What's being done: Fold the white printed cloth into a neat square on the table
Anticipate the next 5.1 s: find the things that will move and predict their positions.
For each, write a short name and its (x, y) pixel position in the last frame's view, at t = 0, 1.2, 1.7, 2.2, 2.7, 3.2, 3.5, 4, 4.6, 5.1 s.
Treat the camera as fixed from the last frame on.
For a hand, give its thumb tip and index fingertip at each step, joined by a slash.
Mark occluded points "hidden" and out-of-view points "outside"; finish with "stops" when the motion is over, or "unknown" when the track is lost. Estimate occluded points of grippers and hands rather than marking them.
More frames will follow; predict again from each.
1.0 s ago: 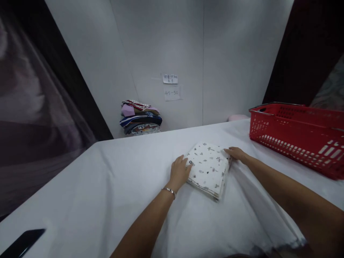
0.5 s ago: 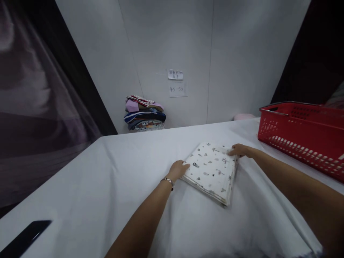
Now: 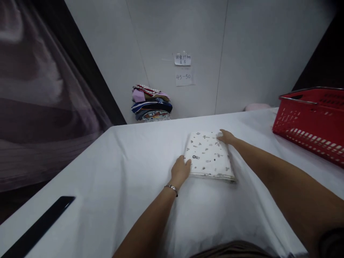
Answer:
left hand: (190, 160)/(184, 156) (192, 175)/(190, 162) (192, 175)/(190, 162) (192, 175)/(191, 163) (191, 175)/(192, 164) (187, 176)/(187, 164) (186, 174)/(186, 164) (183, 172)/(183, 170) (190, 177)/(195, 168) (191, 175)/(195, 172)
right hand: (217, 137)/(218, 131) (234, 175)/(228, 176) (232, 176)/(229, 177) (240, 180)/(233, 180) (239, 177)/(235, 178) (236, 182)/(230, 177) (234, 184)/(228, 176) (232, 183)/(228, 180) (224, 181)/(218, 174) (212, 177)/(209, 175)

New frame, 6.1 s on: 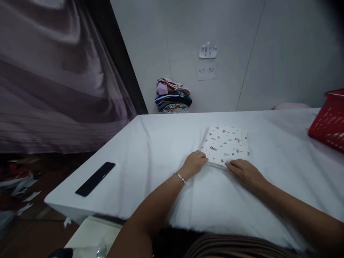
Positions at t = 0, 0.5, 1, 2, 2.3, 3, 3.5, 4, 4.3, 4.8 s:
white printed cloth: (226, 147) (225, 147) (224, 145) (225, 150) (221, 150) (215, 146) (218, 148) (223, 154) (221, 157) (221, 159)
left hand: (204, 160)/(207, 162) (213, 163)/(213, 166) (218, 158)/(217, 151) (208, 150)/(201, 146) (199, 142)/(200, 137) (218, 165)/(216, 152) (209, 166)/(217, 158) (212, 164)/(210, 151) (212, 168)/(208, 156) (192, 155)/(190, 151)
right hand: (233, 171)/(224, 166) (235, 171)/(227, 168) (227, 161)/(225, 152) (237, 134)/(238, 126) (239, 138)/(240, 134) (238, 144)/(242, 149) (242, 150)/(244, 153) (244, 146)/(245, 136) (229, 156)/(228, 147) (216, 146)/(215, 138)

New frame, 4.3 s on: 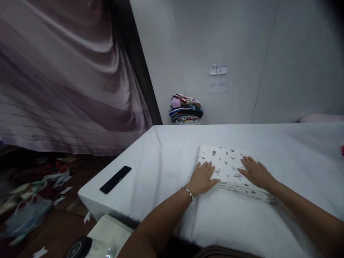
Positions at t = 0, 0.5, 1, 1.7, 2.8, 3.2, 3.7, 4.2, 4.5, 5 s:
left hand: (219, 181)/(216, 168) (200, 165)/(199, 161) (200, 165)/(197, 167) (198, 165)/(198, 169) stops
right hand: (239, 169)/(239, 160) (225, 158)/(224, 150) (216, 153)/(214, 147) (201, 150)/(200, 154) (201, 152)/(201, 154) (201, 154)/(195, 150) (201, 153)/(197, 145) (200, 153)/(198, 145) (198, 151)/(198, 145) (194, 154)/(196, 148)

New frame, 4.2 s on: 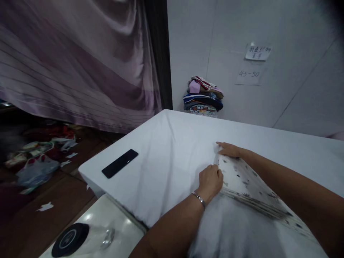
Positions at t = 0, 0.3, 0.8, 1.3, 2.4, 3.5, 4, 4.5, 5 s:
white printed cloth: (252, 183) (253, 182) (253, 180) (258, 182) (268, 189) (271, 191) stops
left hand: (219, 171)/(219, 173) (219, 171)/(218, 173) (219, 171)/(218, 173) (219, 171)/(218, 172) (219, 172)/(216, 177) (216, 187)/(215, 188) stops
right hand: (219, 152)/(216, 142) (216, 150)/(216, 143) (212, 152)/(213, 145) (214, 154)/(216, 147) (230, 190)/(224, 184) (226, 187)/(221, 189) (222, 186)/(222, 188) (225, 185)/(222, 186) (222, 187)/(222, 187)

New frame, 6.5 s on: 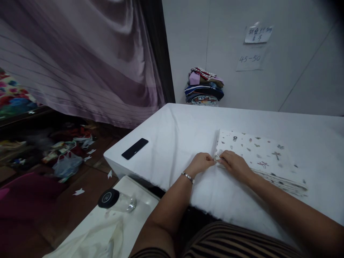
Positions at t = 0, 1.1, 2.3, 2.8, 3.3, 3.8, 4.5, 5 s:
white printed cloth: (257, 159) (256, 156) (254, 153) (254, 155) (250, 154) (254, 156) stops
left hand: (215, 163)/(213, 164) (214, 159)/(215, 160) (218, 158)/(216, 159) (216, 158)/(215, 160) (217, 158)/(214, 160) (238, 145)/(234, 138) (237, 153)/(232, 143) (236, 153)/(231, 143)
right hand: (219, 159)/(220, 161) (229, 167)/(221, 165) (306, 187)/(292, 178) (302, 186)/(294, 182) (258, 153)/(260, 146) (258, 143)/(259, 137) (278, 143)/(269, 138) (277, 142)/(270, 138)

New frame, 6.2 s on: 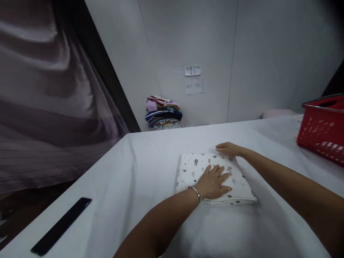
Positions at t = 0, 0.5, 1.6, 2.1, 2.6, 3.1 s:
left hand: (232, 189)/(230, 174) (223, 175)/(223, 174) (197, 176)/(196, 168) (194, 202)/(197, 191) (182, 175)/(181, 170) (185, 170)/(179, 168)
right hand: (218, 150)/(216, 148) (211, 156)/(209, 149) (225, 175)/(220, 166) (242, 204)/(229, 193) (243, 174)/(241, 165) (230, 166)/(234, 156)

